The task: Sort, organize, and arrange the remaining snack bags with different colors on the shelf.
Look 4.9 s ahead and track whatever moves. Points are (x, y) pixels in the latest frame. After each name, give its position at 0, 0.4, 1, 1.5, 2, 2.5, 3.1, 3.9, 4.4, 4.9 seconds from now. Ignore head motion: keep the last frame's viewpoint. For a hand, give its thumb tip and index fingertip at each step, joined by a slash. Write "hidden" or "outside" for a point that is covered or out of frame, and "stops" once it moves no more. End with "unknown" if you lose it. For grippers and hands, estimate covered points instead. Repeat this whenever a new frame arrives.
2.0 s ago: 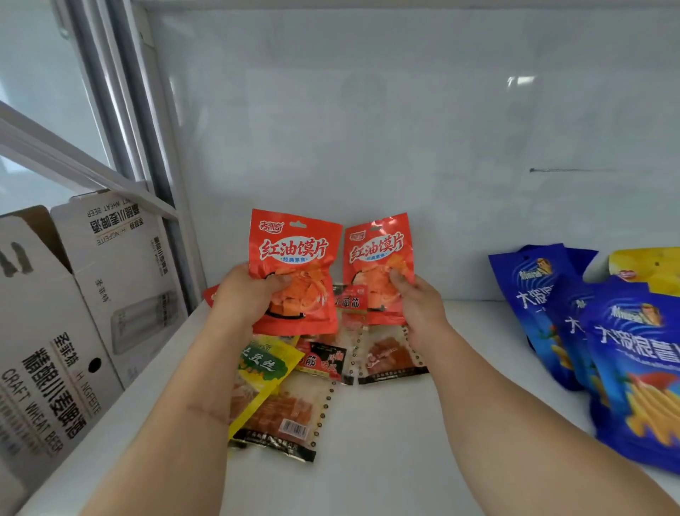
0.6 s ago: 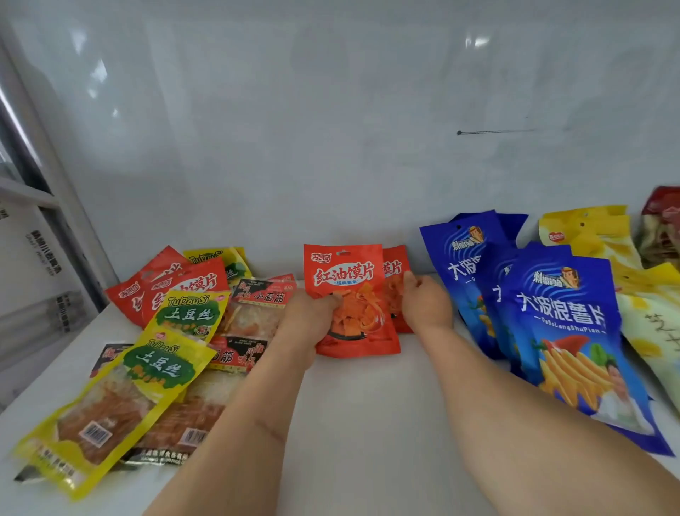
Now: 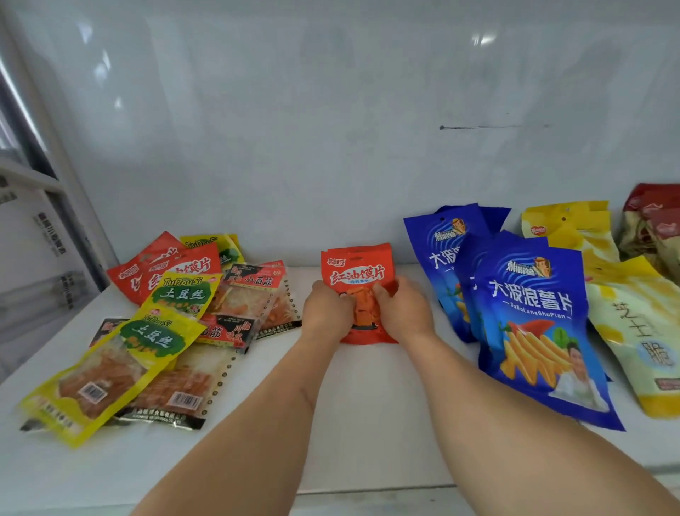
red chili-oil bread crisp bag: (359, 293) (350, 301) (349, 281) stops
red chili-oil bread crisp bag: (183, 270) (183, 270) (183, 270) (177, 273) (182, 258) (193, 245) (196, 214) (357, 303) (369, 321) (374, 307)
red chili-oil bread crisp bag: (143, 269) (143, 269) (143, 269) (146, 260) (138, 256) (135, 264) (116, 233) (241, 307) (282, 357) (331, 352)
left hand: (346, 294)/(330, 289) (314, 278)/(302, 270) (141, 251)/(133, 260) (140, 274)/(142, 275) (141, 257)/(148, 260) (143, 259)/(152, 266) (104, 223)/(120, 223) (206, 286)/(218, 296) (244, 333)/(254, 341) (294, 327)/(300, 325)
right hand: (377, 283)/(391, 284) (364, 273)/(373, 266) (214, 251)/(227, 246) (198, 266)/(213, 275) (203, 247)/(210, 258) (221, 231)/(218, 236) (210, 210)/(214, 209) (373, 275)/(381, 280) (371, 308)/(392, 298) (393, 285)/(409, 284)

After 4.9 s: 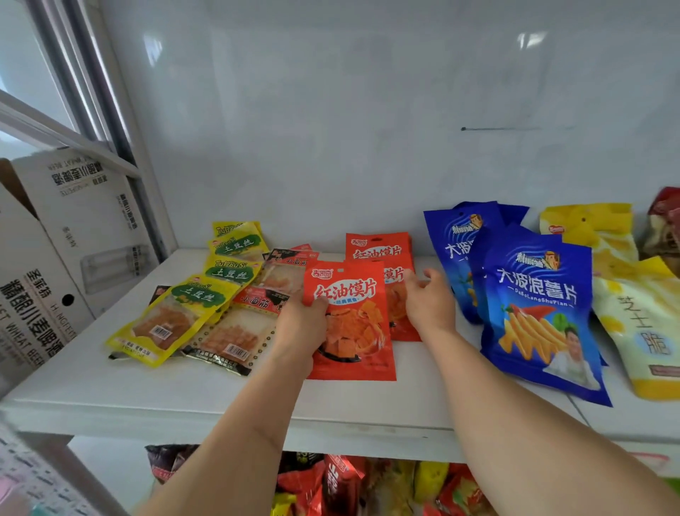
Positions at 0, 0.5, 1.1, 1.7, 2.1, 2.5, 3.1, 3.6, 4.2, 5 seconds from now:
red chili-oil bread crisp bag: (391, 287) (381, 267) stops
red chili-oil bread crisp bag: (350, 319) (385, 312) (380, 313) (388, 314) stops
clear gluten snack packet with red-black top: (302, 252) (302, 252) (302, 252) (302, 252) (299, 255) (291, 249) (292, 243) (302, 285) (300, 283) (303, 258)
clear gluten snack packet with red-black top: (283, 273) (283, 273) (283, 273) (285, 274) (292, 278) (285, 274) (286, 270) (279, 276) (272, 273) (249, 232)
clear gluten snack packet with red-black top: (238, 331) (238, 331) (238, 331) (233, 300) (177, 278) (140, 287) stops
left hand: (320, 294)/(325, 294) (365, 294)/(358, 292) (331, 301)/(317, 282) (263, 302)/(249, 290) (236, 288)/(225, 280) (264, 275)/(259, 257) (279, 288)/(267, 264) (263, 277)/(251, 275) (254, 273)/(256, 265) (241, 240)/(233, 236)
right hand: (409, 267)/(425, 269) (399, 288)/(416, 284) (397, 283)/(414, 271) (294, 274)/(306, 260) (282, 272)/(318, 263) (290, 265)/(320, 258) (300, 260)/(312, 270) (304, 249)/(307, 270) (292, 260)/(289, 268) (312, 246)/(311, 253)

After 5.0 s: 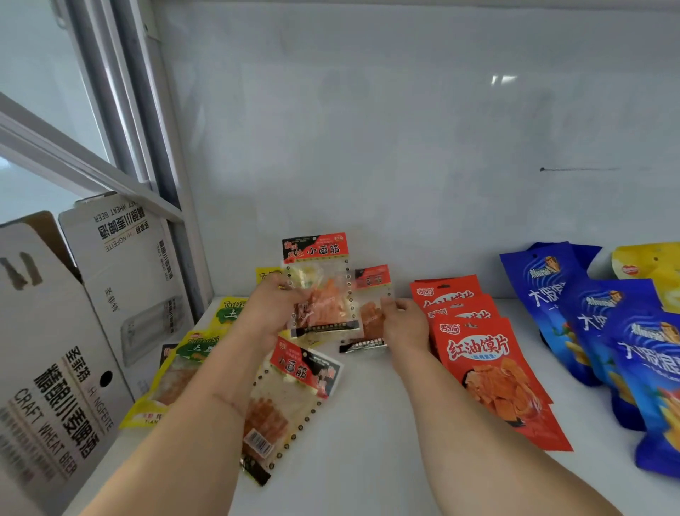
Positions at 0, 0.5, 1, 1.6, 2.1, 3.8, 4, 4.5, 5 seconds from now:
clear gluten snack packet with red-black top: (369, 309) (371, 297) (369, 283) stops
clear gluten snack packet with red-black top: (320, 284) (338, 322) (365, 328) (372, 304) stops
clear gluten snack packet with red-black top: (282, 410) (282, 410) (282, 410) (282, 410) (213, 492) (303, 431) (300, 429) (376, 390) (377, 347)
clear gluten snack packet with red-black top: (168, 353) (168, 353) (168, 353) (168, 353) hidden (133, 358) (137, 360) (271, 362) (311, 356)
yellow shredded potato packet: (173, 381) (173, 381) (173, 381) (173, 381) (217, 368) (226, 429) stops
left hand: (309, 293)/(299, 289) (326, 326)/(327, 323) (358, 329)/(343, 332) (301, 317)/(288, 315) (197, 355)/(165, 349) (111, 357)/(103, 340) (96, 362)/(109, 335) (220, 366)/(234, 359) (284, 337)/(276, 339)
right hand: (385, 296)/(383, 304) (390, 304)/(392, 302) (394, 289)/(385, 307) (349, 324)/(354, 308) (275, 391)/(311, 369) (328, 417)/(334, 407) (328, 412)/(341, 398) (391, 377)/(404, 375) (397, 349)/(400, 340)

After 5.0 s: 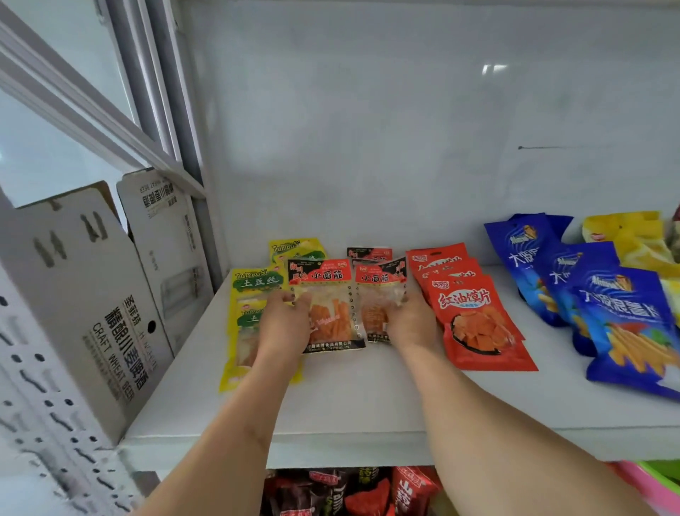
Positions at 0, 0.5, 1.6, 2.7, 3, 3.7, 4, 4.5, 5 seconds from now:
clear gluten snack packet with red-black top: (379, 300) (390, 290) (378, 270) stops
clear gluten snack packet with red-black top: (325, 304) (355, 308) (377, 311) (385, 311) stops
yellow shredded potato packet: (256, 284) (256, 284) (256, 284) (207, 288) (212, 285) (212, 285) (212, 285) (212, 285) (240, 287)
yellow shredded potato packet: (301, 256) (301, 256) (301, 256) (298, 265) (285, 275) (288, 285) (289, 288) (293, 283) (278, 269)
yellow shredded potato packet: (290, 247) (290, 247) (290, 247) (290, 247) (290, 247) (294, 249) (301, 246) (307, 249) (306, 250)
left hand: (302, 289)/(294, 293) (332, 293)/(322, 293) (351, 299)/(333, 295) (260, 289)/(253, 292) (269, 279)/(258, 280) (288, 288)/(264, 282) (290, 287)/(265, 279) (292, 280)/(272, 281) (238, 272)/(222, 274)
right hand: (396, 302)/(398, 295) (402, 281)/(401, 285) (393, 293)/(406, 281) (306, 280)/(315, 273) (306, 272)/(316, 268) (321, 269)/(327, 256) (313, 265)/(317, 268) (312, 267)/(327, 266) (276, 282)/(283, 280)

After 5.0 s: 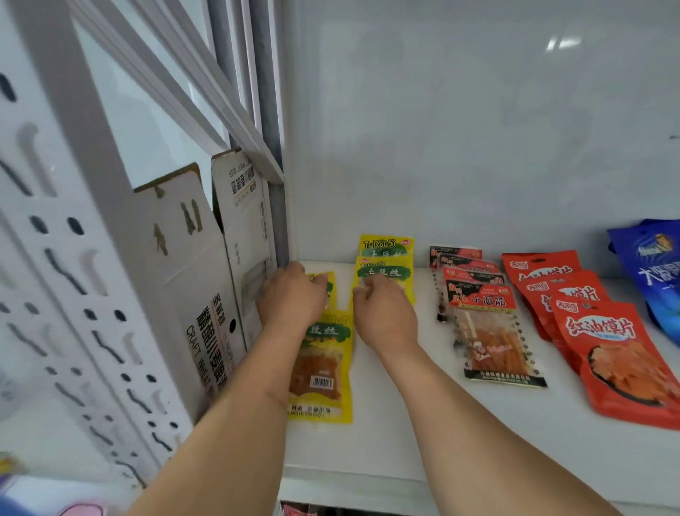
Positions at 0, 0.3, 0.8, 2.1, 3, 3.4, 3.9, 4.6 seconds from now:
yellow shredded potato packet: (322, 367) (324, 373) (314, 372) (342, 342) (374, 341) (370, 347) (380, 348) (386, 341)
yellow shredded potato packet: (323, 289) (305, 297) (295, 290) (387, 296) (376, 276) (378, 280) (369, 277) (361, 281)
yellow shredded potato packet: (384, 277) (390, 273) (390, 273) (390, 273) (390, 273) (390, 273) (376, 259) (363, 266)
left hand: (320, 272)/(299, 271) (327, 321)/(283, 317) (316, 335)/(284, 335) (315, 303)/(325, 313) (358, 296)/(343, 287) (369, 251)/(359, 267) (380, 292)/(357, 276) (385, 309)/(356, 289)
right hand: (363, 286)/(367, 283) (344, 283)/(347, 292) (306, 282)/(321, 295) (391, 304)/(410, 308) (394, 292)/(407, 287) (389, 271)/(413, 267) (386, 252)/(404, 240) (366, 267)/(377, 265)

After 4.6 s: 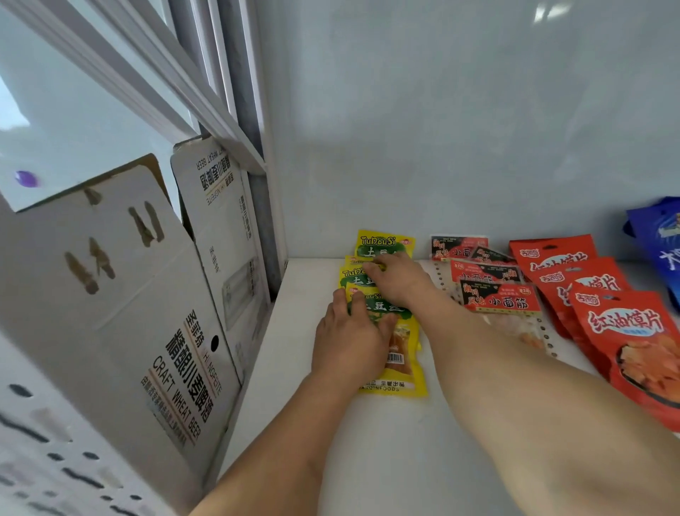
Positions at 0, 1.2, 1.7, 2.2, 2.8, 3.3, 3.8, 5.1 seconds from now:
red chili-oil bread crisp bag: (600, 294) (600, 294) (600, 294) (600, 294) (600, 294) (600, 294) (600, 294) (591, 280)
red chili-oil bread crisp bag: (640, 356) (640, 356) (640, 356) (640, 356) (640, 356) (640, 356) (640, 356) (656, 365)
clear gluten snack packet with red-black top: (481, 255) (481, 255) (481, 255) (481, 255) (453, 256) (446, 257) (444, 257) (515, 258)
clear gluten snack packet with red-black top: (484, 272) (486, 274) (477, 274) (473, 276) (460, 275) (451, 276) (449, 276) (514, 276)
clear gluten snack packet with red-black top: (508, 317) (504, 342) (507, 346) (507, 350) (524, 346) (507, 343) (506, 343) (517, 338)
yellow shredded potato packet: (391, 346) (377, 340) stops
yellow shredded potato packet: (359, 278) (373, 271) stops
yellow shredded potato packet: (361, 263) (377, 255) stops
left hand: (388, 310)/(355, 288) (493, 299)/(467, 299) (483, 292)/(448, 279) (483, 302)/(449, 290) (544, 357)/(483, 297) (515, 350)/(492, 312) (516, 349)/(491, 313) (624, 324)/(591, 306)
right hand: (363, 262)/(375, 258) (498, 285)/(520, 273) (503, 273)/(504, 267) (499, 274)/(490, 273) (468, 243)/(469, 236) (446, 257)/(447, 252) (447, 258)/(451, 249) (649, 309)/(616, 294)

